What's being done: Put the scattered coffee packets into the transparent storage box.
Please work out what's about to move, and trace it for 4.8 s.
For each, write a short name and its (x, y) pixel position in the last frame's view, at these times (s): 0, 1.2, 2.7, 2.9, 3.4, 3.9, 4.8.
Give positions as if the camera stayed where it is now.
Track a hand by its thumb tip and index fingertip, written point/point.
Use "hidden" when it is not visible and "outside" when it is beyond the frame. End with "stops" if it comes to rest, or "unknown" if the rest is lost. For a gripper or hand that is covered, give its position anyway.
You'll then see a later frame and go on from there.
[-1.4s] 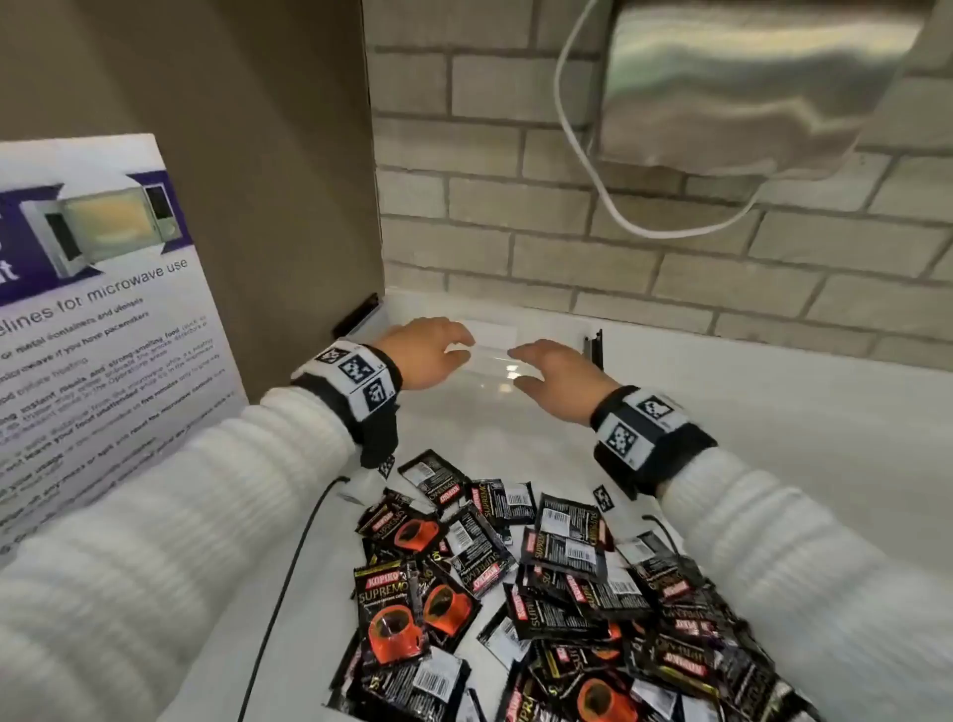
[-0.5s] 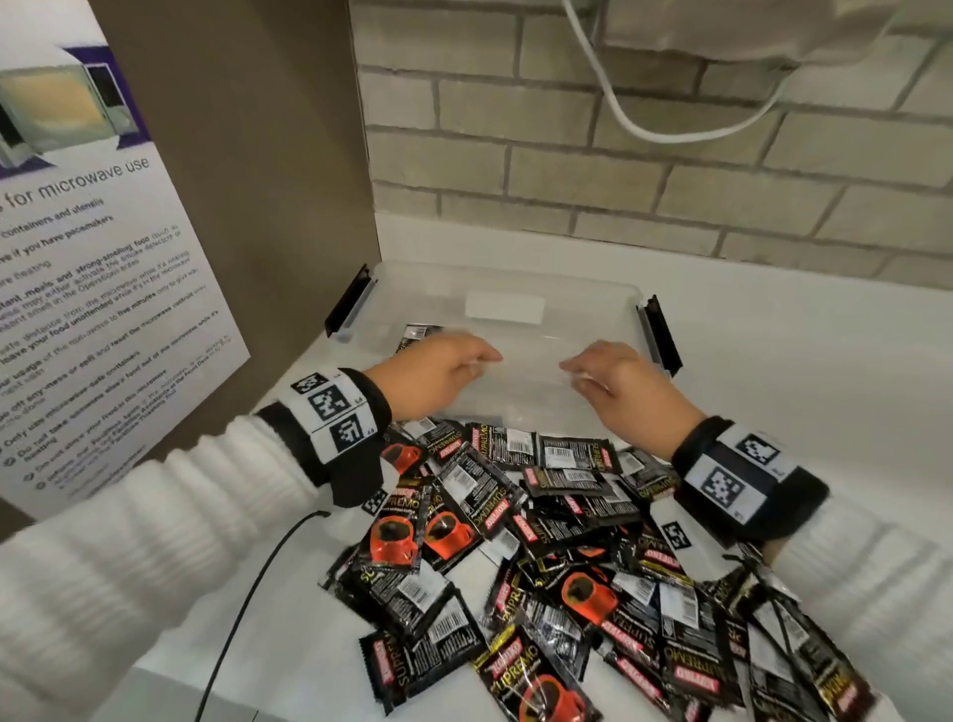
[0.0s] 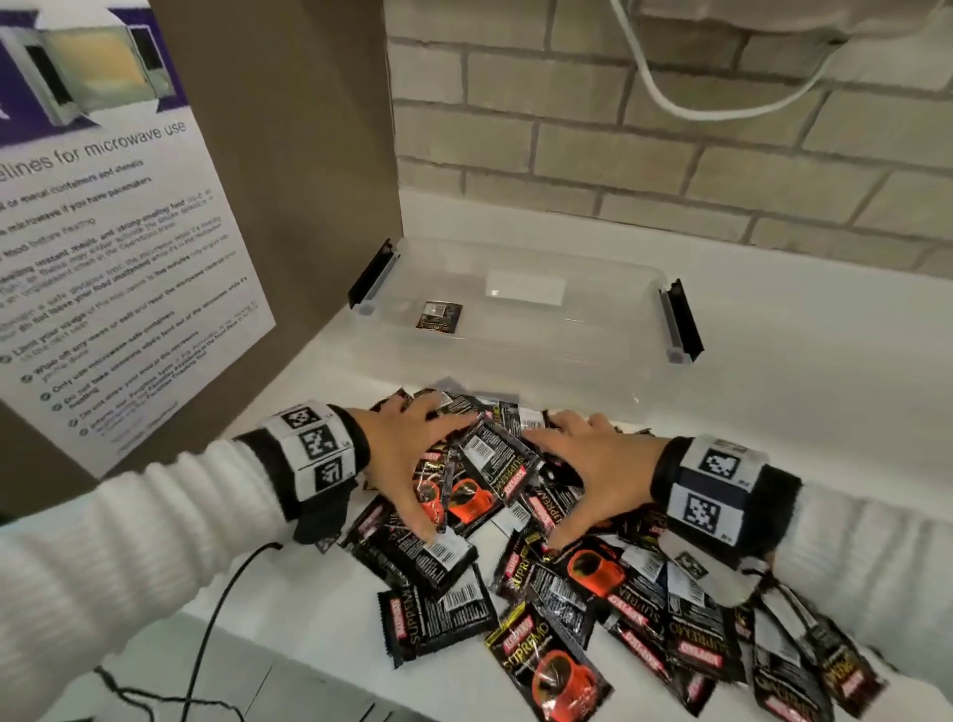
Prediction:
bunch of black coffee packets: (432, 454) (511, 247) (541, 325) hidden hidden hidden hidden
bunch of black coffee packets: (558, 462) (533, 350) (533, 350) hidden hidden hidden hidden
bunch of black coffee packets: hidden (498, 465) (526, 438) (532, 337) (537, 323) (537, 323) hidden
few black coffee packets: hidden (440, 416) (443, 446) (444, 446) (469, 441) (516, 251) (505, 328)
bunch of black coffee packets: (421, 573) (421, 573) (421, 573) (421, 573) (421, 573) (421, 573) (461, 547)
bunch of black coffee packets: hidden hidden (573, 543) (573, 543) (573, 543) (573, 543) (568, 511)
left hand: (424, 540)/(476, 418) (519, 271)/(520, 187) (432, 453)/(451, 418) (431, 444)/(453, 417) (489, 462)/(484, 410) (529, 236)/(512, 235) (443, 583)/(492, 499)
right hand: (551, 545)/(522, 430) (587, 392)/(587, 407) (507, 449)/(510, 417) (514, 350)/(518, 320) (530, 278)/(544, 239) (564, 371)/(588, 386) (552, 543)/(547, 470)

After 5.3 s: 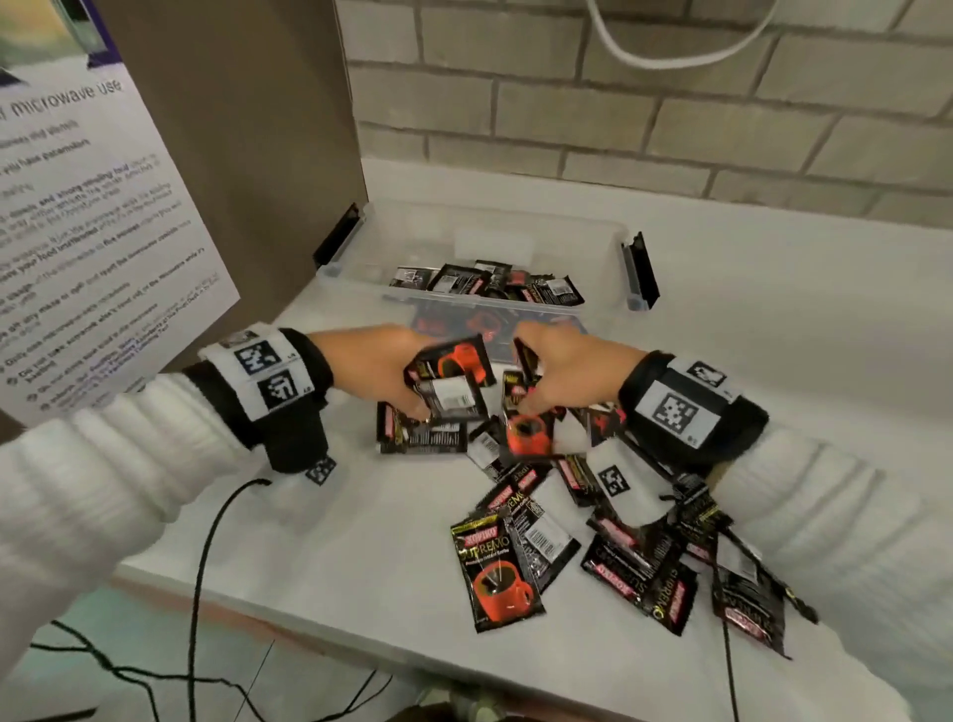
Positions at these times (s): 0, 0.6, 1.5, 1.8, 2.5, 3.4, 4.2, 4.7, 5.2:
bunch of black coffee packets: (439, 395) (450, 282) hidden hidden hidden hidden hidden hidden hidden
bunch of black coffee packets: (539, 409) (530, 271) hidden hidden hidden hidden hidden hidden hidden
large bunch of black coffee packets: (573, 536) (573, 536) (599, 474) (584, 457) (569, 407) (514, 230) (502, 286) stops
few black coffee packets: hidden hidden hidden hidden hidden (583, 543) (583, 543) (641, 501) (635, 473)
few black coffee packets: hidden hidden hidden hidden hidden (707, 542) (707, 542) (714, 503) (696, 516)
left hand: (430, 417)/(454, 388) (477, 262)/(464, 206) (547, 515)/(566, 447) (545, 492)/(537, 420) (534, 455)/(555, 397) (458, 242)/(461, 210) (595, 576)/(693, 485) (665, 510)/(699, 460) (642, 535)/(688, 482)
right hand: (513, 409)/(507, 363) (489, 255)/(554, 190) (602, 495)/(620, 408) (582, 411)/(621, 392) (560, 416)/(564, 385) (536, 216)/(543, 210) (717, 384)/(752, 342) (727, 543)/(758, 476) (720, 560)/(755, 481)

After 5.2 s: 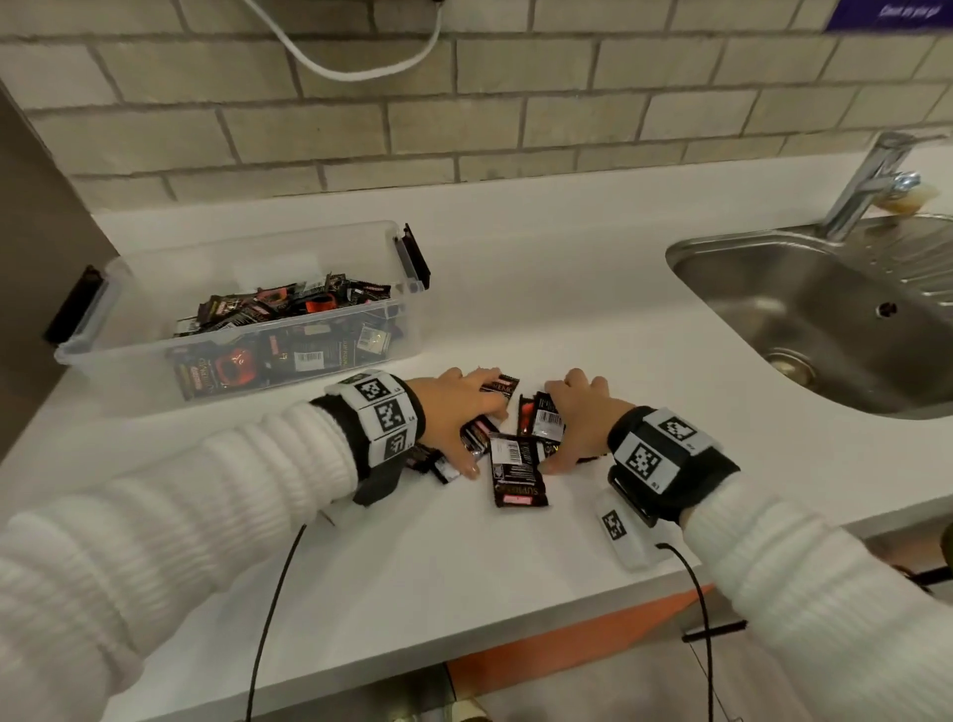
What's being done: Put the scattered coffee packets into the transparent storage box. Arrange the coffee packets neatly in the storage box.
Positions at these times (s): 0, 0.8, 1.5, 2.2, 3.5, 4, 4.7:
transparent storage box: (250, 310) (250, 310) (250, 310) (268, 316) (295, 338) (311, 336) (311, 336)
few black coffee packets: (465, 429) (464, 406) (258, 299) hidden hidden hidden hidden
few black coffee packets: (529, 444) (503, 479) (351, 249) (286, 291) hidden hidden hidden
left hand: (477, 476)/(504, 418) (467, 427)/(489, 378) (275, 243)/(271, 225) (129, 331)/(113, 285) (137, 324)/(128, 276) stops
right hand: (538, 468)/(550, 397) (503, 508)/(479, 434) (335, 273)/(337, 224) (243, 217)/(233, 194) (196, 343)/(185, 338) (272, 376)/(246, 384) (289, 383)/(258, 392)

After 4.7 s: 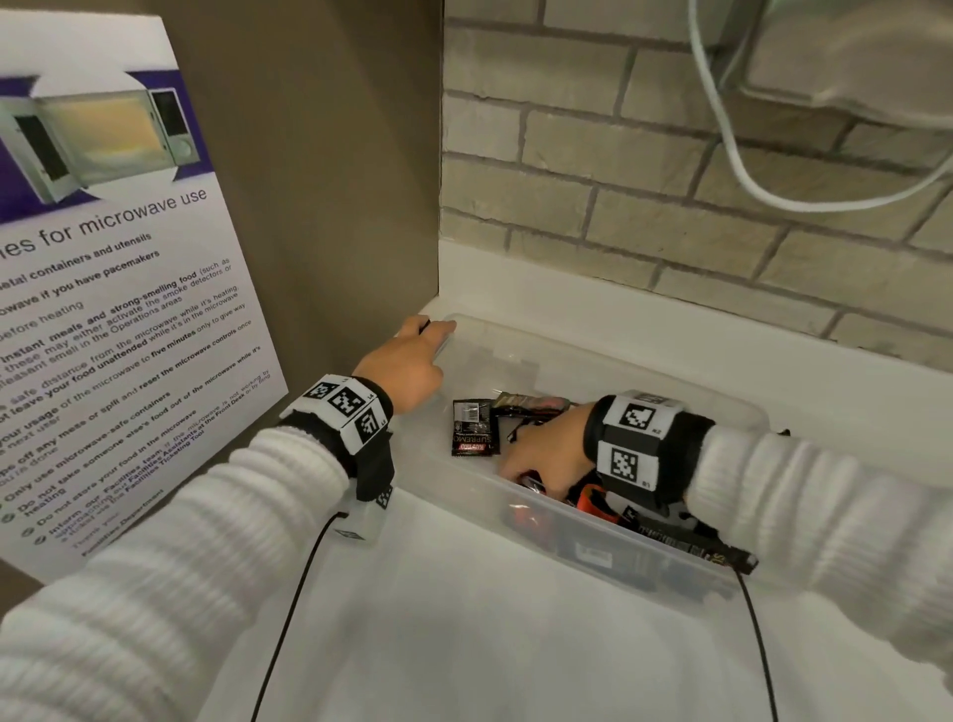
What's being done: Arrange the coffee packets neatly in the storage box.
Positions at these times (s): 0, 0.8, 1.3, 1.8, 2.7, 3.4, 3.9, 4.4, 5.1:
small stack of black coffee packets: (474, 427) (474, 427) (474, 427) (468, 425) (499, 422) (442, 305) (468, 317) (455, 322) (455, 314)
left hand: (431, 368)/(448, 319) (434, 359)/(448, 321) (433, 359)/(448, 323) (435, 360)/(447, 321) (439, 359)/(446, 330) (437, 291)/(456, 282) (449, 304)/(464, 295) (462, 322)/(468, 304) (458, 313)/(465, 294)
right hand: (537, 509)/(498, 489) (571, 444)/(545, 429) (550, 437)/(521, 432) (479, 409)/(452, 389) (499, 393)/(490, 382) (507, 285)/(515, 274) (483, 311)/(489, 284) (506, 384)/(503, 371) (520, 461)/(508, 449)

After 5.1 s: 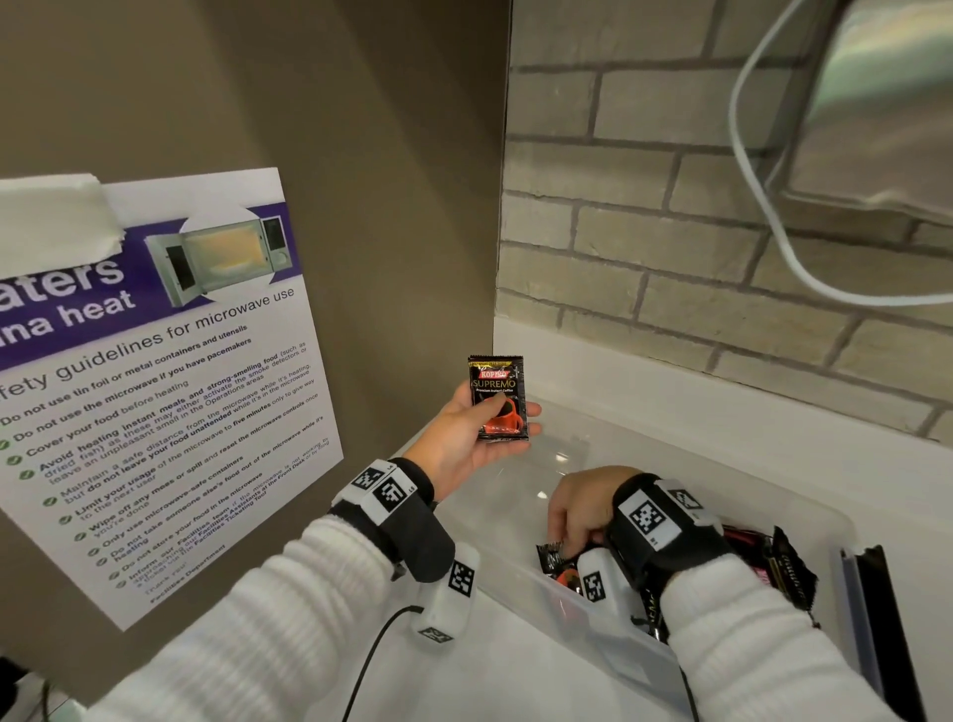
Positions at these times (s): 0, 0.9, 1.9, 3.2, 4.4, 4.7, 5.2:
small stack of black coffee packets: (497, 397) (512, 415) (522, 444) stops
black and red coffee packet: (557, 563) (524, 389) (522, 444) hidden hidden hidden hidden
black and red coffee packet: (568, 525) (568, 525) (568, 525) (559, 449) (501, 445) (507, 427) (537, 446)
black and red coffee packet: hidden hidden hidden hidden (566, 530) (590, 433) (550, 429)
black and red coffee packet: hidden hidden hidden hidden (632, 533) (653, 466) (616, 436)
left hand: (503, 394)/(511, 376) (523, 395)/(523, 384) (490, 424)/(488, 428) (492, 406)/(491, 393) (509, 458)/(543, 438) (524, 391)/(548, 414) (558, 381)/(584, 411)
right hand: (561, 550)/(550, 535) (512, 417)/(519, 382) (515, 450)/(542, 454) (549, 430)/(542, 426) (573, 526)/(570, 519) (594, 431)/(583, 428) (561, 399)/(550, 343)

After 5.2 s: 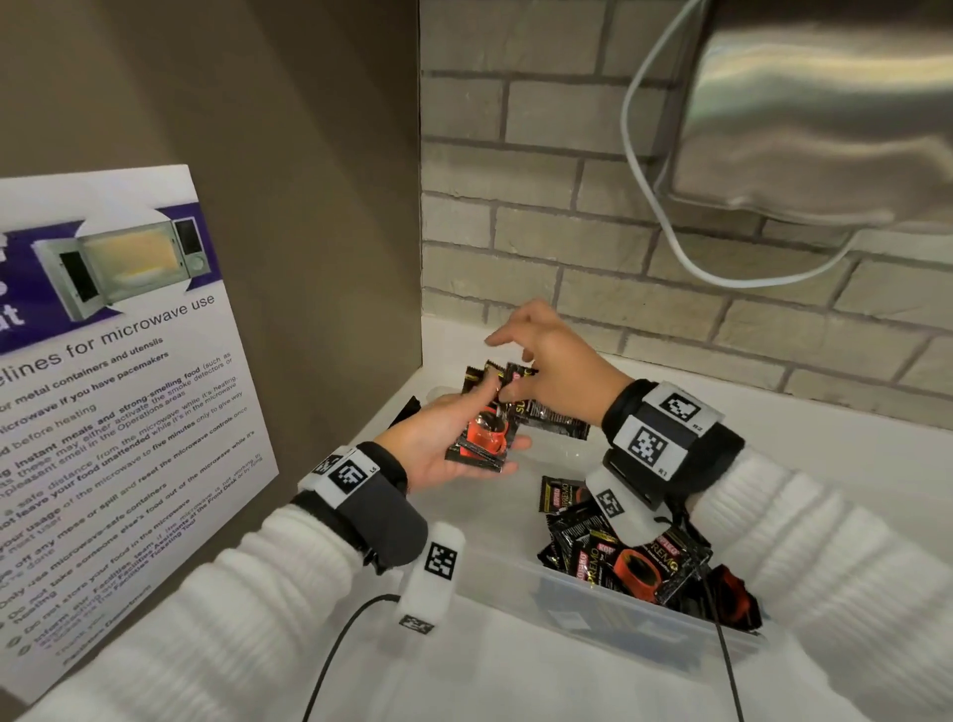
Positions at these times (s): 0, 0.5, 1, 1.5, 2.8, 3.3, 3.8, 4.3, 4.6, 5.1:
black and red coffee packet: (479, 435) (476, 406) (455, 387) (478, 402) (457, 449) (456, 449) (456, 449) (456, 449) (456, 449) hidden
black and red coffee packet: (551, 417) (517, 386) (497, 385) (484, 396) (458, 443) hidden hidden hidden hidden hidden
handful of black coffee packets: hidden hidden hidden hidden hidden (576, 529) (596, 533) (610, 446) (583, 406) (515, 399)
left hand: (495, 371)/(520, 397) (482, 360)/(501, 352) (498, 381)/(490, 357) (500, 383)/(511, 376) (428, 431)/(415, 397) (427, 432)/(420, 400) (430, 432)/(420, 395) (429, 437)/(418, 403) (515, 379)/(506, 361) (516, 394)/(539, 387)
right hand: (499, 388)/(485, 336) (522, 343)/(514, 350) (506, 355)/(494, 360) (491, 399)/(484, 385) (465, 422)/(477, 410) (538, 455)/(527, 439) (601, 540)/(585, 520) (616, 424)/(631, 430) (607, 388)/(608, 390) (549, 390)/(559, 368)

